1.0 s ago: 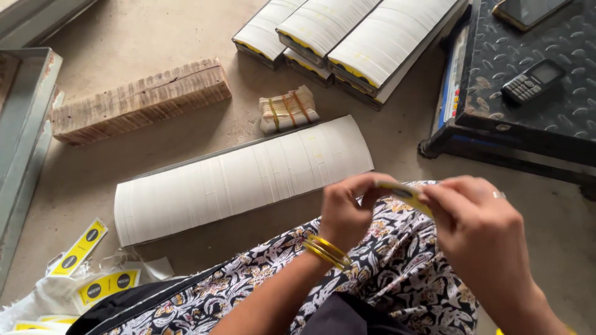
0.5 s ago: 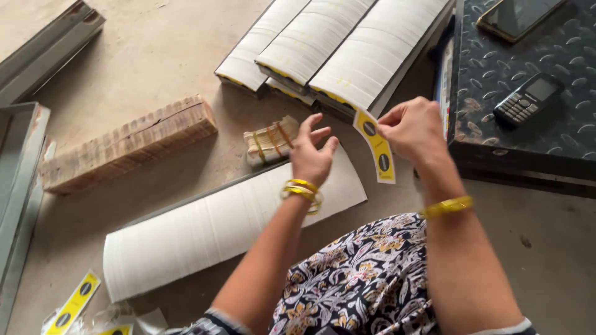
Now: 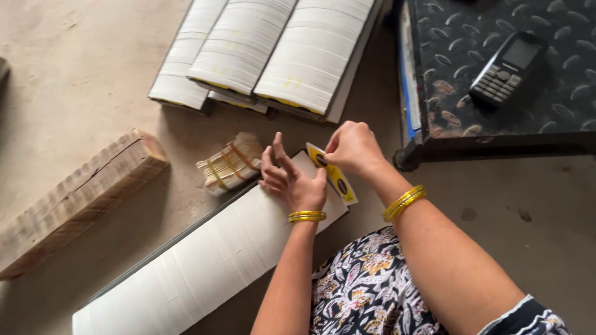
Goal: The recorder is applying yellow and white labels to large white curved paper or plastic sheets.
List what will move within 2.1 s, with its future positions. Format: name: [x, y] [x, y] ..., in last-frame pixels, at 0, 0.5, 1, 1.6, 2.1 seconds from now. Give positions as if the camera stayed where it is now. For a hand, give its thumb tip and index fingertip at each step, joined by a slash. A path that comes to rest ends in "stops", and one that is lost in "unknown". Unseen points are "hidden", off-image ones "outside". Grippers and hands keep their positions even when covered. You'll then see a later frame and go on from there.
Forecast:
right hand: [329, 155]/[331, 151] [326, 155]/[322, 152] [347, 188]/[350, 178] [347, 191]/[353, 184] [354, 192]/[357, 193]

